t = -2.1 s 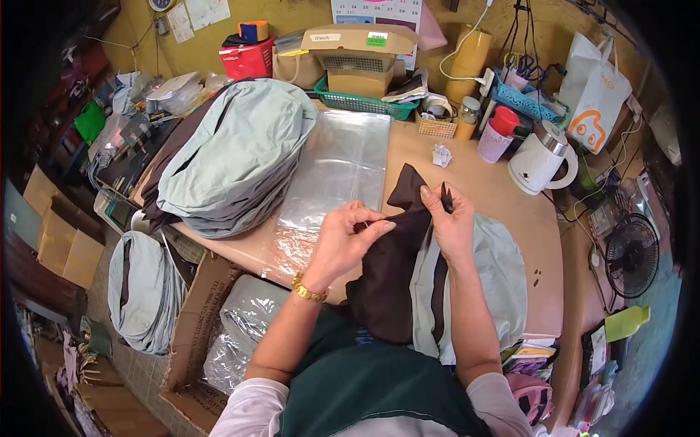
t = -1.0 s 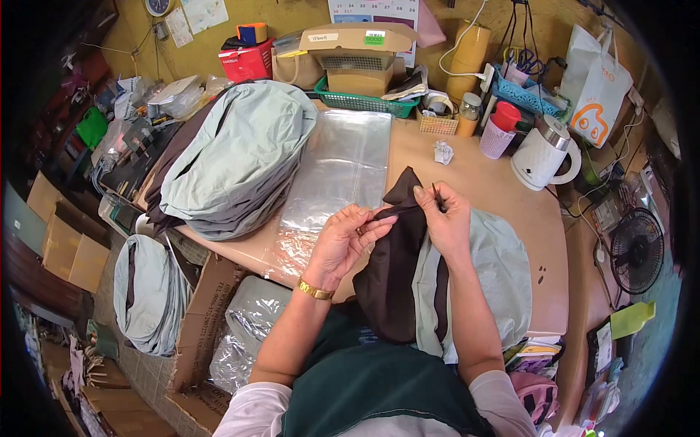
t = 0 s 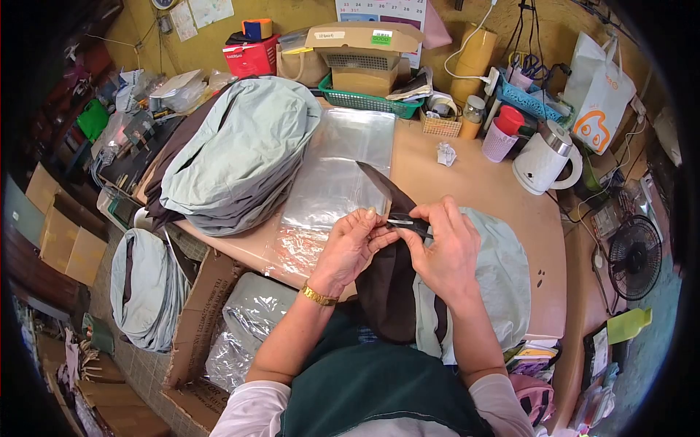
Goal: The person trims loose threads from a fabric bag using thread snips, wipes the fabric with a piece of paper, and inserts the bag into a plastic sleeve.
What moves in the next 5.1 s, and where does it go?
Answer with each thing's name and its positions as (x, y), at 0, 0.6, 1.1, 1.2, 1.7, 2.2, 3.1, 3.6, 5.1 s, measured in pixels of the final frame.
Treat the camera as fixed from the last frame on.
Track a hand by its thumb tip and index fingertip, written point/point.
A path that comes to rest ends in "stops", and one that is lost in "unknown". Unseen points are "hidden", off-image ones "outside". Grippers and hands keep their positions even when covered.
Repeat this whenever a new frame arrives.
pale green fabric bag with brown lining: (440, 295) (431, 271) (462, 259) (468, 259) (478, 245) (480, 241) (474, 243) (469, 240) (466, 241)
black thread snips: (411, 225) (442, 218) (489, 202) (479, 203) (442, 206) hidden hidden (414, 246) (436, 265)
left hand: (369, 212)/(379, 219) (319, 196)/(333, 207) (398, 234)/(382, 213) (411, 230)/(390, 207) (353, 263)/(352, 277) (408, 285)/(400, 297) (395, 263)/(398, 264) (373, 259)/(385, 263) (379, 263)/(389, 268)
right hand: (407, 232)/(418, 216) (429, 227)/(446, 211) (477, 195)/(477, 194) (432, 223)/(438, 208) (446, 209)/(448, 198) (446, 195)/(450, 191) (418, 235)/(423, 241) (412, 255)/(419, 241) (419, 264)/(434, 255)

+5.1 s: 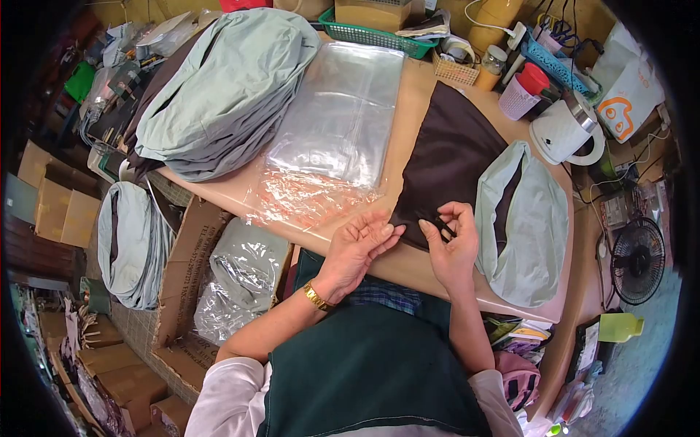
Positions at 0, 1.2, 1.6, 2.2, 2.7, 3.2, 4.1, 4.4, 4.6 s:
pale green fabric bag with brown lining: (481, 203) (479, 204) (478, 206) (477, 206) (479, 208) (478, 208) (434, 220) (420, 205) (420, 217)
black thread snips: (443, 226) (402, 238) (399, 240) (426, 207) (440, 190) (441, 191) (503, 162) (504, 142) (505, 130)
left hand: (376, 217)/(387, 223) (371, 224)/(379, 236) (373, 225)/(379, 237) (263, 194)/(284, 199) (372, 225)/(365, 231) (389, 225)/(385, 211) (250, 224)/(295, 217) (283, 238)/(310, 231) (311, 205)/(325, 198)
right hand: (423, 223)/(441, 214) (402, 245)/(414, 238) (401, 246)/(413, 240) (435, 234)/(451, 211) (439, 189)/(446, 171) (438, 192)/(447, 188) (488, 165)/(499, 156) (468, 116)/(483, 111) (415, 133)/(416, 123)

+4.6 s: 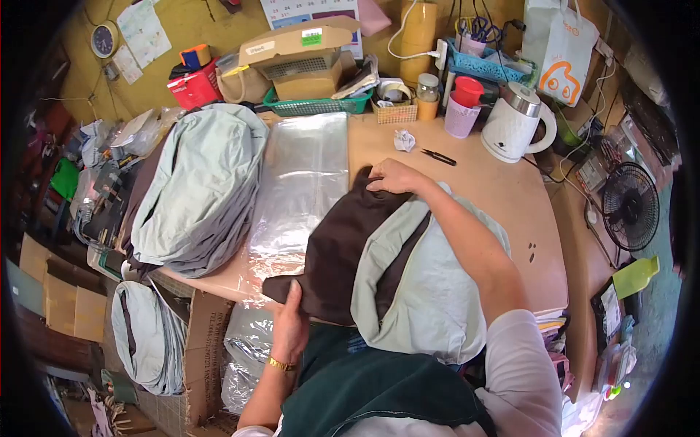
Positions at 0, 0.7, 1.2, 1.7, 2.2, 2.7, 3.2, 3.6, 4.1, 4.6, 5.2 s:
pale green fabric bag with brown lining: (392, 265) (347, 222) (346, 238) (351, 231) (393, 178) (398, 239) (319, 237) (344, 185) (380, 219) (354, 234) (380, 338)
left hand: (290, 284)/(302, 274) (333, 326)/(347, 306) (400, 293)/(389, 288) (353, 256)/(351, 255) (386, 273)/(402, 267) (343, 228)/(346, 223) (390, 295)/(401, 294) (362, 261)/(357, 251) (362, 259)/(350, 248) (325, 274)/(304, 254) (324, 344)/(304, 327)
right hand: (370, 189)/(369, 179) (461, 231)/(452, 227) (405, 319)/(411, 301) (405, 317)/(409, 302) (367, 208)/(372, 186) (388, 171)/(383, 159) (331, 222)/(328, 202) (373, 185)/(380, 156) (390, 213)/(393, 188) (398, 271)/(396, 263) (467, 352)/(460, 345)

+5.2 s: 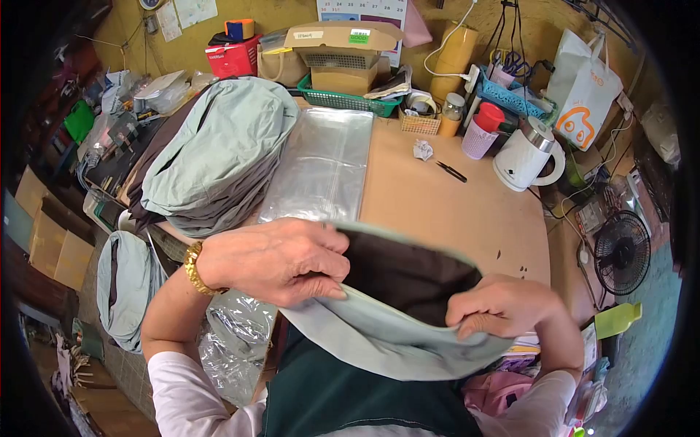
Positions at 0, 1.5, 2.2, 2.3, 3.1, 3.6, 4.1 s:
pale green fabric bag with brown lining: (388, 306) (362, 316) (365, 277) (375, 297) (407, 213) (405, 219) (403, 219)
left hand: (338, 302)/(321, 283) (282, 275)/(259, 250) (274, 275)/(271, 250) (283, 291)/(286, 272) (339, 272)/(336, 250) (346, 259)/(349, 230) (394, 262)/(399, 244)
right hand: (462, 336)/(456, 329) (456, 358)/(464, 348) (462, 334)/(470, 310) (470, 328)/(476, 303) (467, 284)/(476, 261) (384, 292)/(394, 263) (379, 294)/(388, 269)

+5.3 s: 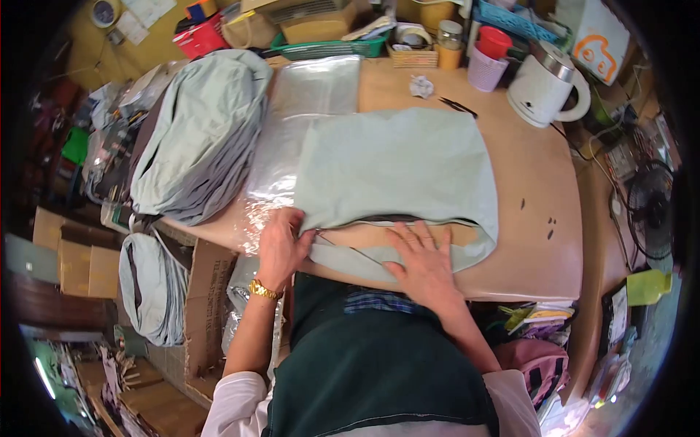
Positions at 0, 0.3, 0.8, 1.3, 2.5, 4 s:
pale green fabric bag with brown lining: (399, 177) (399, 182) (405, 187) (413, 185) (402, 192) (375, 168)
left hand: (312, 231)/(301, 215) (344, 256)/(332, 258) (357, 266)/(343, 268) (356, 271)/(348, 269) (306, 142)/(304, 145) (400, 230)/(384, 239)
right hand: (389, 266)/(394, 231) (376, 263)/(381, 250) (370, 271)/(369, 255) (373, 269)/(371, 266) (482, 126)/(485, 126) (419, 271)/(415, 274)

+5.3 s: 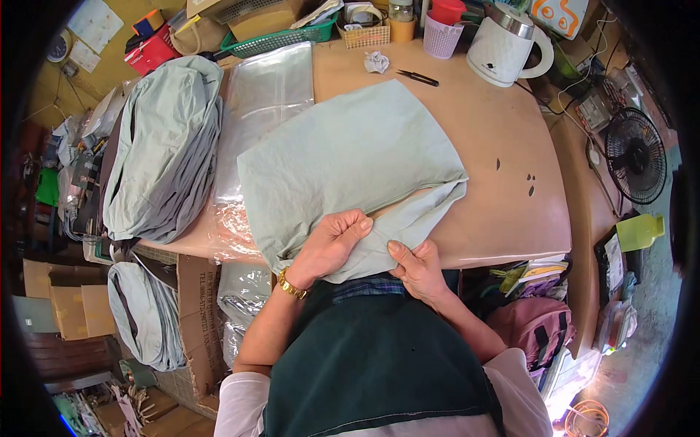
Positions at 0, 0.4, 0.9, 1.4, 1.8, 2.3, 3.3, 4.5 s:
pale green fabric bag with brown lining: (348, 173) (352, 174) (325, 167) (328, 169) (326, 167) (330, 164) (402, 134) (389, 145)
left hand: (371, 221)/(362, 242) (379, 259)/(366, 257) (399, 218)/(385, 194) (392, 209)/(382, 214) (396, 195)/(381, 201) (404, 193)/(381, 197) (365, 222)/(359, 218) (337, 213)/(353, 207)
right hand: (391, 239)/(386, 244) (401, 239)/(390, 251) (383, 228)/(383, 245) (419, 201)/(416, 218) (414, 205)/(406, 230) (414, 204)/(395, 219) (393, 214)/(401, 205) (353, 180)/(372, 201)

